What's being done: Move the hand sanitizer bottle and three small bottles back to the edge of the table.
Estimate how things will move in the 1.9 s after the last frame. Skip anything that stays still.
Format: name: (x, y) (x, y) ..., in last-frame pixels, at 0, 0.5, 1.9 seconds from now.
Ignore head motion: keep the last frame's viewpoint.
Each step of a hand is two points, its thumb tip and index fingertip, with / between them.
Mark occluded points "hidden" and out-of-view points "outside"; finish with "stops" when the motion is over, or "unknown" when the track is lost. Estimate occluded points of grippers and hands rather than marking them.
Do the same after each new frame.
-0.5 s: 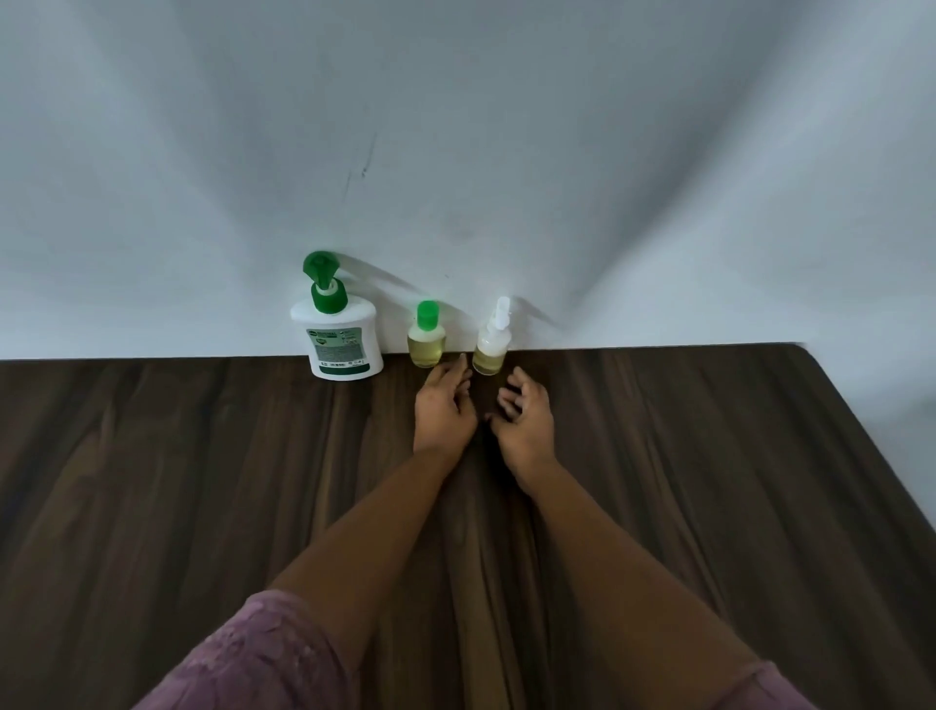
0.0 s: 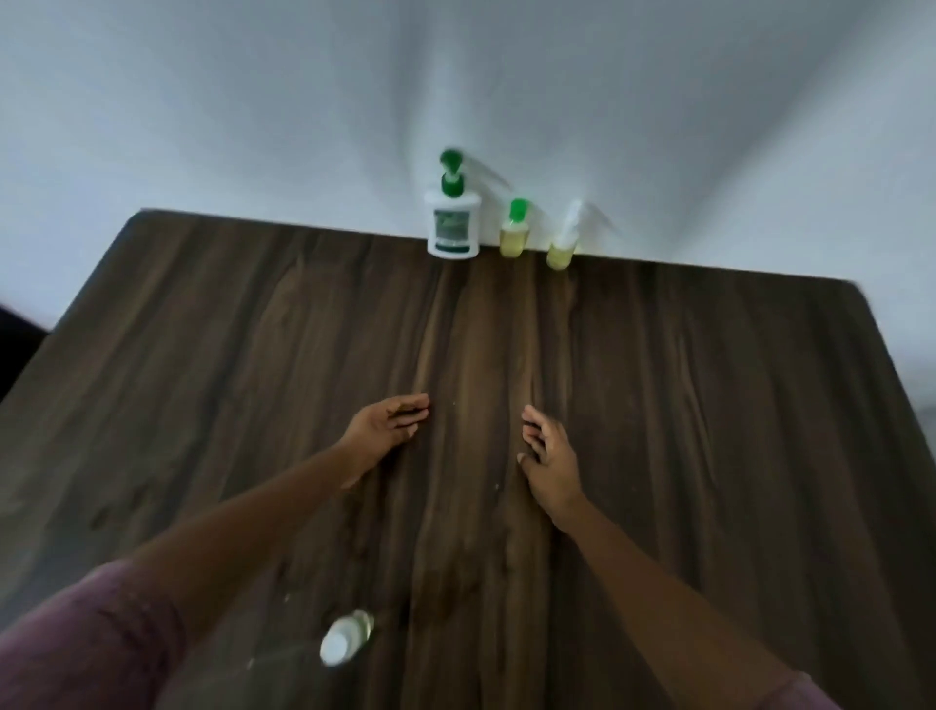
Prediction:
small bottle with round white cap: (347, 638) (347, 638) (618, 250)
left hand: (412, 436)/(423, 402) (331, 683)/(321, 604) (595, 283)/(602, 253)
right hand: (524, 460)/(523, 414) (369, 664)/(368, 587) (611, 271)/(623, 256)

